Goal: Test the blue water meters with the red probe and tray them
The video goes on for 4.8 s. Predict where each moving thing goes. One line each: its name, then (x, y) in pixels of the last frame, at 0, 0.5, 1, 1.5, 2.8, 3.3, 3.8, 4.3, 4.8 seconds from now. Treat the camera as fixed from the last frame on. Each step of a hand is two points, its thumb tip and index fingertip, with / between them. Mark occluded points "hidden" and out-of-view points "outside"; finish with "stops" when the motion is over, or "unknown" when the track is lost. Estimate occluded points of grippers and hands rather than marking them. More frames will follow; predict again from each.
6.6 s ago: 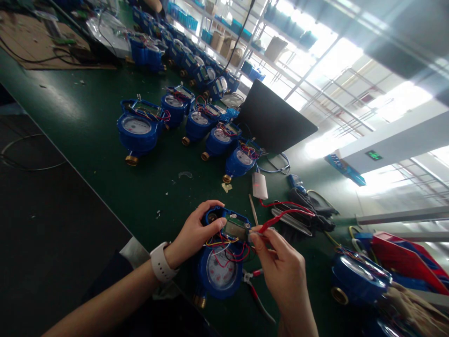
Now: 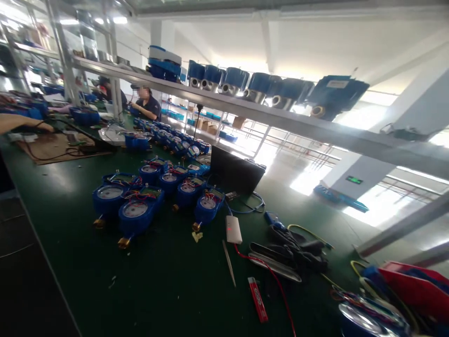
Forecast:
blue water meter: hidden hidden (205, 321) outside (166, 335) outside (161, 332) (159, 335) (162, 333)

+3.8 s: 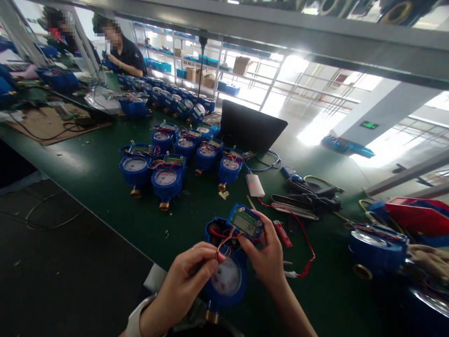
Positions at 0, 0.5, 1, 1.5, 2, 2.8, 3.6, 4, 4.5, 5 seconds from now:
red lighter: (282, 234) (282, 234) (282, 234) (282, 234) (282, 234) (282, 234) (284, 264) (262, 265) stops
left hand: (218, 258)/(224, 265) (221, 255)/(227, 256) (225, 254)/(231, 258) (213, 243)/(219, 247) (235, 252)/(246, 252) (234, 249)/(238, 254) (236, 252)/(243, 256) stops
right hand: (239, 233)/(249, 212) (225, 260)/(226, 262) (230, 252)/(227, 255) (244, 249)/(240, 251) (253, 244)/(249, 248) (298, 254)/(294, 242) (286, 250)/(266, 263) (254, 242)/(260, 277) (250, 239)/(257, 272) (251, 239)/(258, 273)

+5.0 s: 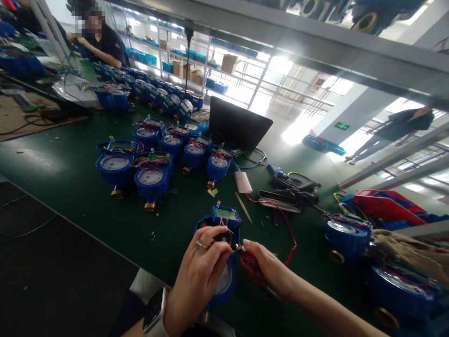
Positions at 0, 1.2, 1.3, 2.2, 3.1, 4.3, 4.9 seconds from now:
red lighter: (248, 259) (247, 251) (247, 250) hidden (247, 251) (265, 231) (265, 231)
left hand: (225, 250)/(232, 253) (225, 250)/(231, 253) (225, 250)/(231, 253) (225, 251)/(231, 254) (226, 251)/(231, 255) (220, 252)/(233, 248) (218, 224)/(221, 224)
right hand: (239, 235)/(245, 268) (235, 226)/(246, 258) (235, 226)/(245, 257) unknown

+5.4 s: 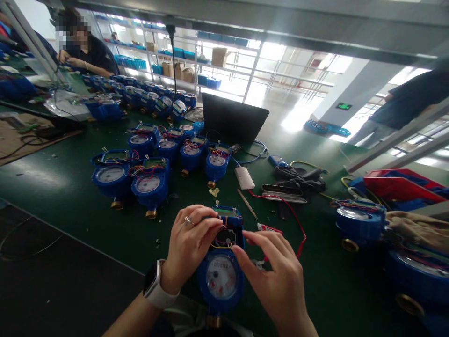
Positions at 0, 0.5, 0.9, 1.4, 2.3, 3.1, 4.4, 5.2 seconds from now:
red and black cutting pliers: (261, 265) (261, 265) (261, 265) (261, 265) (262, 240) (253, 234) hidden (271, 256)
left hand: (219, 224)/(221, 224) (217, 222)/(219, 221) (217, 222)/(221, 221) (207, 236)/(211, 230) (220, 224)/(225, 222) (221, 223)/(226, 220) (230, 248)/(233, 248) (207, 252)/(213, 257)
right hand: (234, 245)/(239, 238) (227, 254)/(235, 237) (275, 247)/(271, 264) (322, 254)/(309, 260) (265, 248)/(259, 239) (256, 239)/(257, 242) (238, 248)/(234, 250) (267, 233)/(270, 242)

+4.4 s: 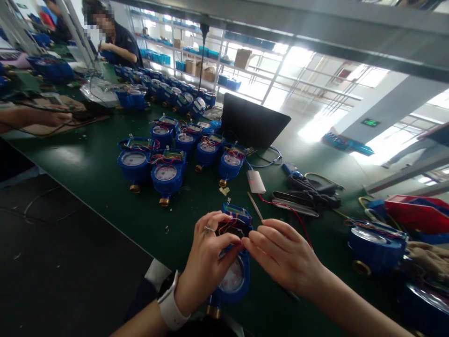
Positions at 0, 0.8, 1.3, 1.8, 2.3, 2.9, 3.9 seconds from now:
red probe cable with white tip: (295, 274) (295, 274) (295, 274) (295, 274) (295, 274) (295, 274) (297, 245)
left hand: (239, 244)/(242, 245) (218, 244)/(224, 249) (210, 248)/(209, 238) (222, 254)/(216, 245) (222, 254)/(216, 241) (208, 232)/(198, 209) (239, 246)/(238, 217)
right hand: (250, 244)/(244, 247) (278, 237)/(278, 246) (250, 262)/(245, 236) (261, 237)/(251, 218) (241, 246)/(248, 214) (258, 248)/(261, 213) (297, 247)/(289, 238)

